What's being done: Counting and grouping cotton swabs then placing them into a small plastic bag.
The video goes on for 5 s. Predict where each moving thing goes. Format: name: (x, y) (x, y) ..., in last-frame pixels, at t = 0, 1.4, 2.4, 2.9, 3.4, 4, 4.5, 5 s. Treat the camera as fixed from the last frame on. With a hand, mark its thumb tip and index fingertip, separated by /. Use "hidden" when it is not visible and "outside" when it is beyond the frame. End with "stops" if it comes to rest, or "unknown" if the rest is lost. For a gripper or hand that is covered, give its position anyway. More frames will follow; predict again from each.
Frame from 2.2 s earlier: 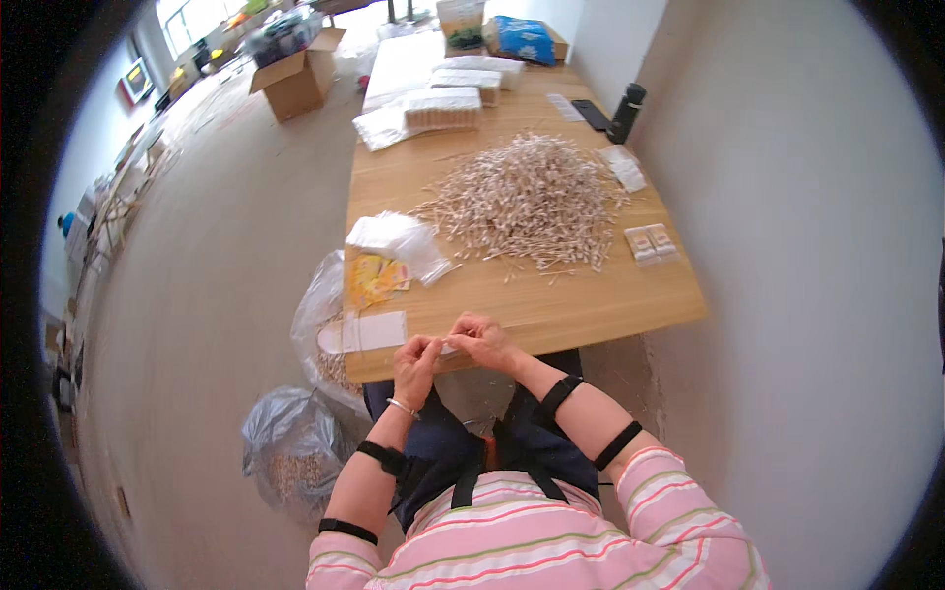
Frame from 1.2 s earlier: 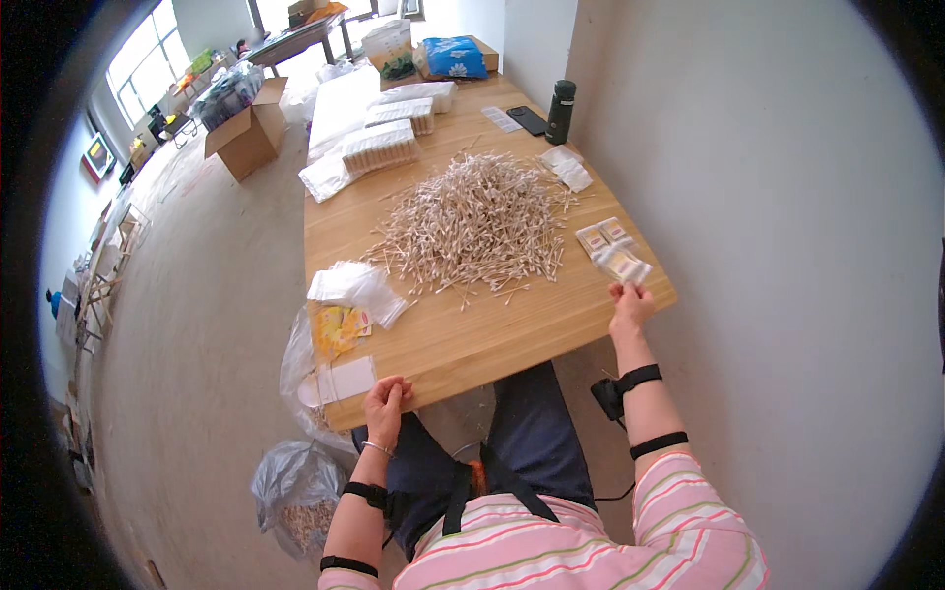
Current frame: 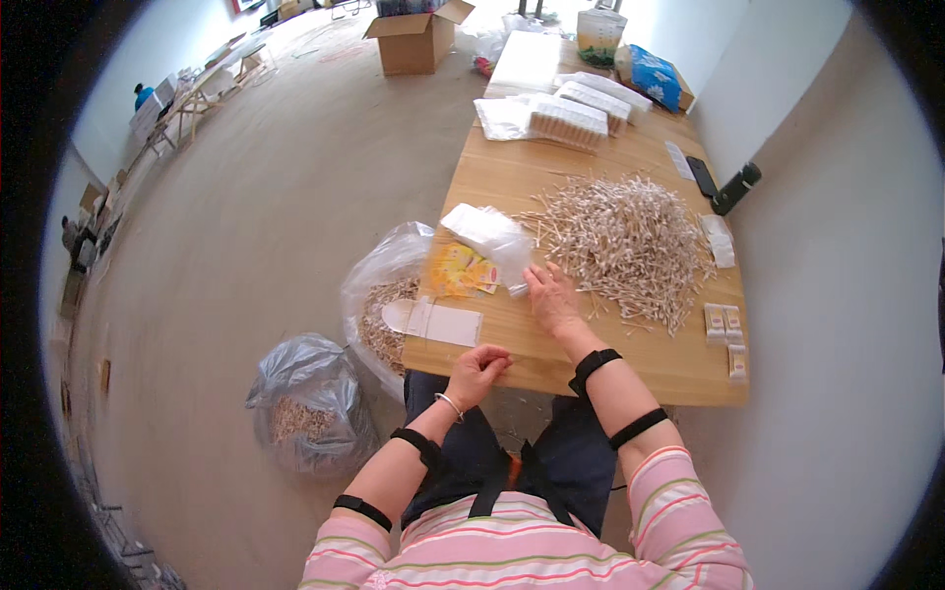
small empty clear plastic bag: (511, 263) (512, 270) (412, 322) (403, 319) (365, 312) (378, 310) stops
left hand: (502, 360)/(506, 355) (501, 352)/(503, 346) (408, 326)/(411, 328) (407, 328)/(401, 333) (384, 332)/(375, 335) (382, 321)/(389, 325) (392, 328)/(398, 333) (395, 334)/(398, 340)
right hand: (535, 289)/(528, 275) (518, 306)/(519, 305) (424, 317)/(430, 315) (413, 310)/(416, 312) (392, 313)/(400, 312) (400, 302)/(401, 300) (407, 301)/(408, 300) (408, 303)/(409, 303)

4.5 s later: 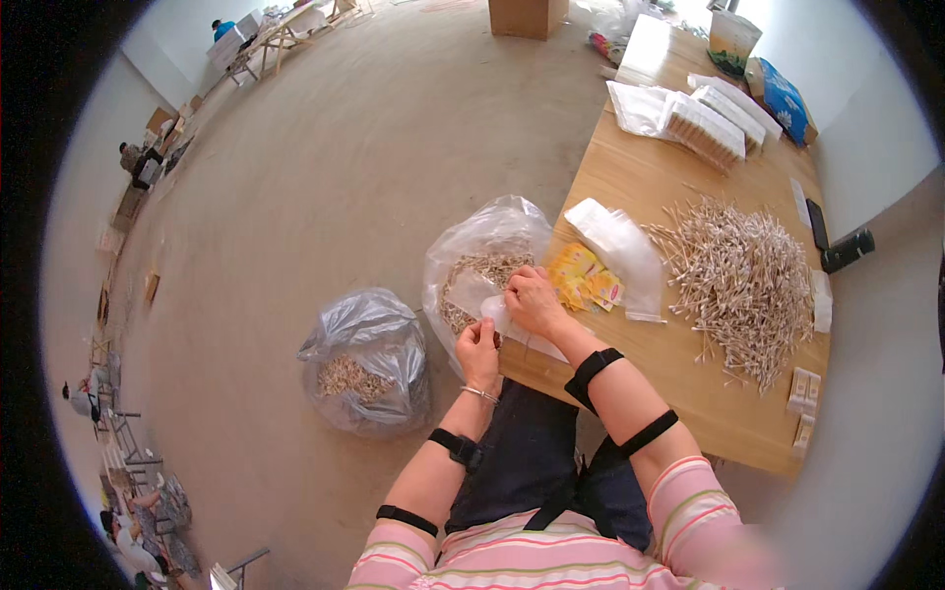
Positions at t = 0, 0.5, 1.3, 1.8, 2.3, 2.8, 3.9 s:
small bunch of cotton swabs: hidden hidden hidden (722, 360) (694, 344) (688, 353) (659, 357)
left hand: (487, 317)/(492, 323) (489, 324)/(490, 330) (492, 332)/(456, 321) (621, 367)/(634, 343) (626, 365)/(637, 342) (640, 359)/(648, 344) (635, 361)/(643, 337)
right hand: (511, 292)/(511, 290) (511, 294)/(512, 294) (552, 295)/(549, 277) (711, 361)/(729, 352) (683, 352)/(694, 333) (684, 365)/(690, 355) (675, 364)/(681, 358)

